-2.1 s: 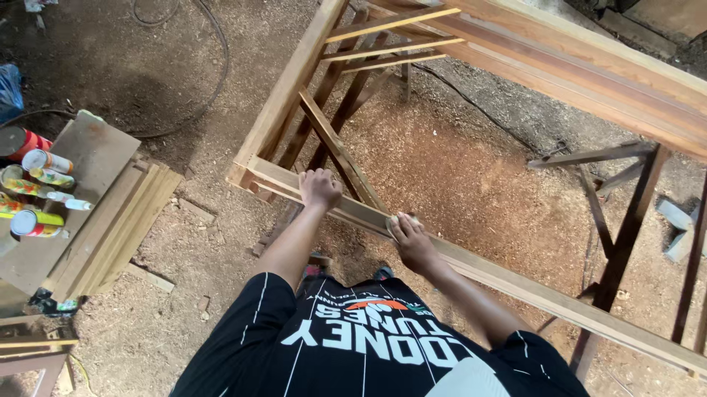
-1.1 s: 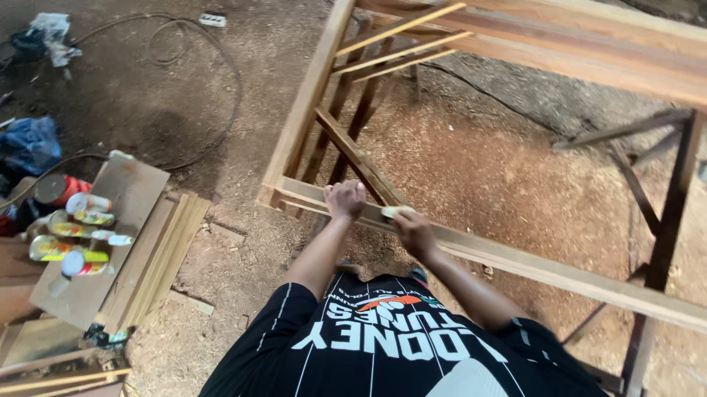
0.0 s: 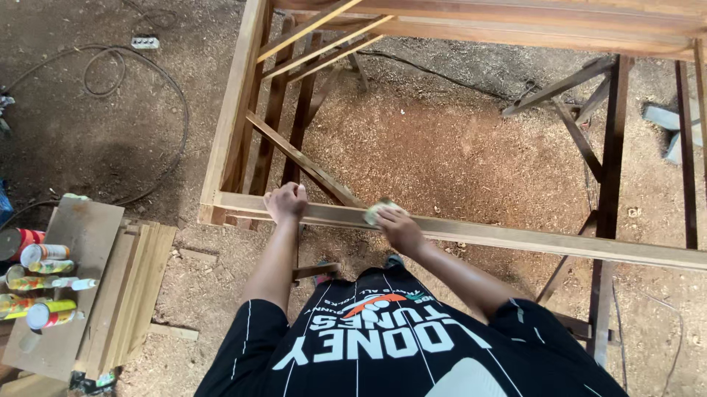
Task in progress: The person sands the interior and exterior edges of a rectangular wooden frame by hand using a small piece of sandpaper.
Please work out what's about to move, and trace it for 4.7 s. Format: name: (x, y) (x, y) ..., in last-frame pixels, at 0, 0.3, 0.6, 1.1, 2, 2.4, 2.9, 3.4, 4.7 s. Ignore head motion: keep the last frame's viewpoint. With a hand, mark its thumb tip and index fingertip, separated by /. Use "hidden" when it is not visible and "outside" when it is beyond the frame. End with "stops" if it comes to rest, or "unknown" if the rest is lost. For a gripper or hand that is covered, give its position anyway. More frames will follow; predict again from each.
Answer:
small pale green piece of sandpaper: (379, 212) (348, 211) (372, 214) (385, 217) (362, 212) (367, 211) (418, 217) (451, 220) (404, 216)
left hand: (298, 187)/(298, 195) (294, 184)/(298, 196) (298, 186)/(298, 196) (295, 188)/(299, 195) (299, 185)/(300, 194) (300, 186)/(299, 193) (301, 191)/(301, 192) (302, 193)/(305, 191) (336, 191)/(334, 196)
right hand: (378, 221)/(373, 216) (351, 224)/(347, 216) (381, 227)/(376, 219) (395, 235)/(388, 232) (365, 225)/(358, 218) (366, 228)/(360, 222) (411, 229)/(412, 220) (437, 224)/(418, 222) (397, 229)/(397, 215)

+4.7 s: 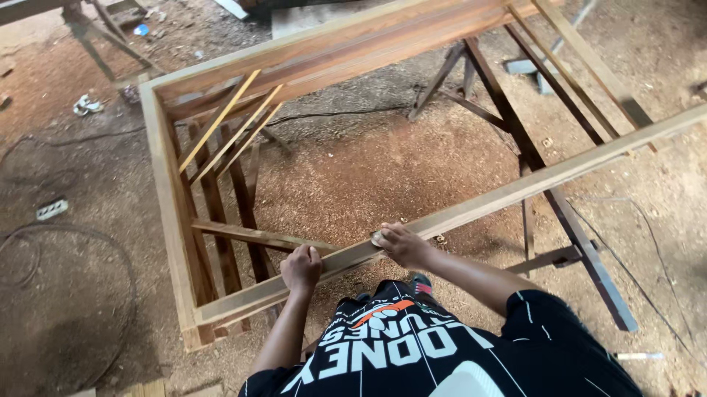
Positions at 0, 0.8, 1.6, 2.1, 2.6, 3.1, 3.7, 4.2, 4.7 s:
small pale green piece of sandpaper: (380, 237) (350, 251) (374, 238) (371, 241) (389, 229) (439, 207) (464, 195) (492, 179) (516, 175)
left hand: (310, 248)/(310, 254) (310, 248)/(310, 254) (310, 249)/(310, 253) (314, 249)/(314, 255) (333, 242)/(332, 243) (399, 227)/(390, 224) (398, 225)/(387, 222) (393, 226)/(383, 226) (399, 223)/(392, 227)
right hand: (380, 252)/(374, 240) (359, 265)/(344, 262) (372, 251)/(367, 253) (377, 256)/(371, 248) (398, 240)/(393, 231) (452, 207)/(437, 210) (464, 201)/(465, 195) (482, 183)/(477, 186) (504, 180)/(504, 171)

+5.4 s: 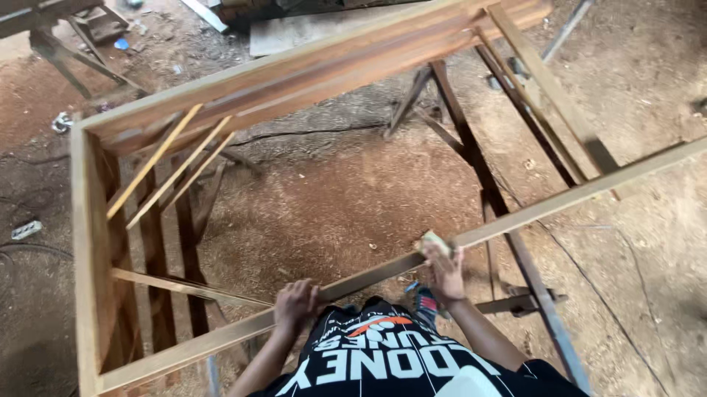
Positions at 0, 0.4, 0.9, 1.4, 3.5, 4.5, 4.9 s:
small pale green piece of sandpaper: (433, 244) (512, 210) (556, 201) (525, 211) (540, 202) (602, 184) (526, 208)
left hand: (316, 285)/(311, 278) (386, 252)/(381, 242) (435, 242)/(422, 238) (435, 240)/(420, 237) (464, 215)/(452, 225) stops
right hand: (436, 256)/(435, 245) (505, 218)/(497, 219) (542, 206)/(539, 194) (517, 216)/(512, 212) (540, 203)/(535, 198) (601, 185)/(579, 190) (541, 217)/(525, 212)

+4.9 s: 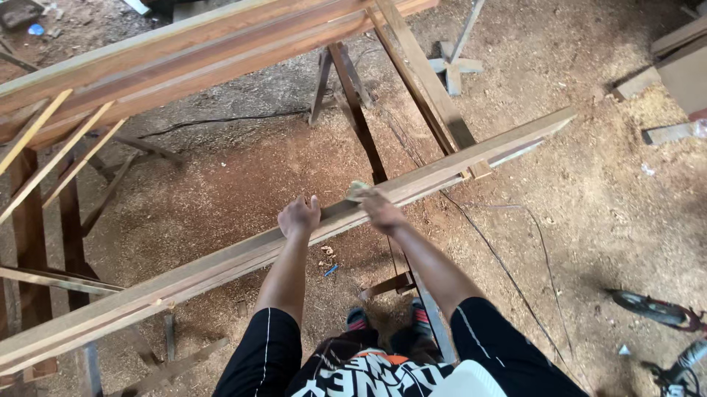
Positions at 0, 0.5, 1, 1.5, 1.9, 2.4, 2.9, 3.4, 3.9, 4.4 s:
small pale green piece of sandpaper: (358, 192) (402, 175) (467, 154) (494, 139) (478, 147) (469, 149) (478, 149) (493, 150) (493, 155) (449, 167)
left hand: (315, 199)/(306, 212) (316, 198)/(308, 208) (398, 175)/(388, 170) (398, 167)/(392, 169) (398, 167)/(395, 171) (395, 169)/(396, 174) (394, 164)/(392, 172) (397, 161)/(395, 167) stops
right hand: (369, 200)/(359, 195) (406, 180)/(400, 177) (469, 159)/(458, 157) (490, 148)/(482, 145) (481, 156)/(467, 159) (474, 157)/(467, 155) (483, 152)/(481, 155) (506, 152)/(497, 152) (508, 151)/(497, 153) (469, 165)/(458, 168)

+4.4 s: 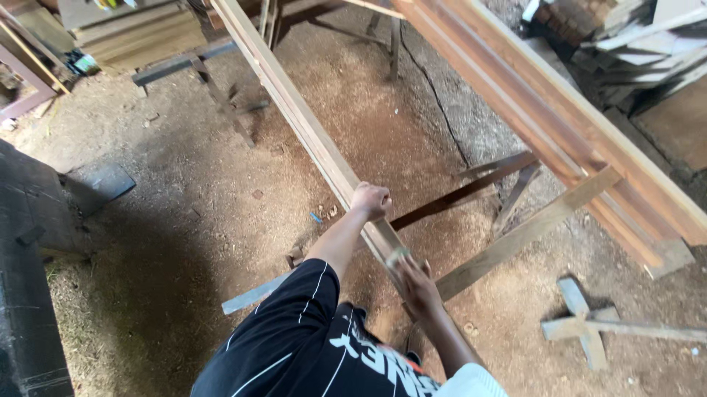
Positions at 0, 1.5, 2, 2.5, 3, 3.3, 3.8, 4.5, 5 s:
small pale green piece of sandpaper: (398, 259) (473, 361) (483, 376) (468, 354) (466, 367) outside outside outside (611, 348)
left hand: (389, 201)/(383, 205) (451, 314)/(426, 277) (432, 338)/(410, 299) (458, 357)/(444, 321) (471, 356)/(452, 324) (476, 362)/(454, 329) (495, 353)/(470, 328) (504, 355)/(479, 330) (523, 337)/(500, 309)
right hand: (404, 280)/(400, 271) (482, 372)/(472, 368) (488, 394)/(481, 386) (472, 373)/(459, 358) (482, 387)/(466, 374) outside outside outside (619, 352)/(609, 346)

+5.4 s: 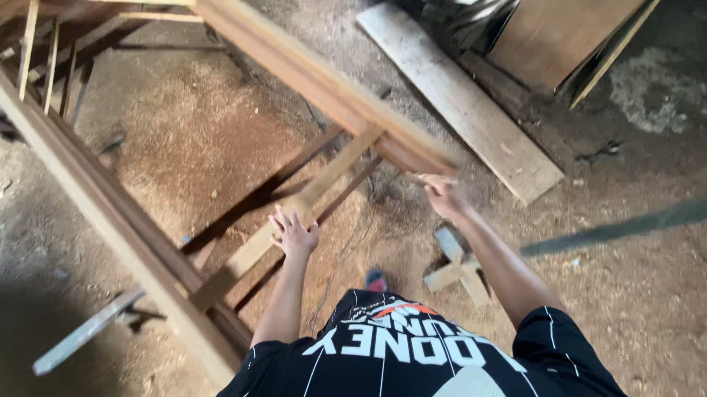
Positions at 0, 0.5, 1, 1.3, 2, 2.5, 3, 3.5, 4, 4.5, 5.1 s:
small pale green piece of sandpaper: (425, 179) (445, 149) (445, 164) (411, 138) (407, 138) (404, 131) (415, 140) (431, 140) (426, 139) (414, 135) (423, 118)
left hand: (315, 225)/(290, 206) (333, 210)/(308, 183) (328, 198)/(295, 182) (359, 149)/(335, 135) (391, 104)/(366, 97) (389, 110)/(358, 105) (392, 105)/(353, 105) (397, 152)/(386, 150) (450, 162)/(410, 161) (453, 158)/(409, 156) (447, 132)/(413, 147)
right hand: (428, 192)/(421, 184) (443, 166)/(443, 153) (450, 179)/(444, 165) (418, 155)/(413, 143) (427, 144)/(409, 137) (423, 135)/(407, 131) (434, 136)/(416, 139) (442, 138)/(424, 145) (440, 141)/(425, 142) (427, 137)/(413, 137) (426, 113)/(427, 120)

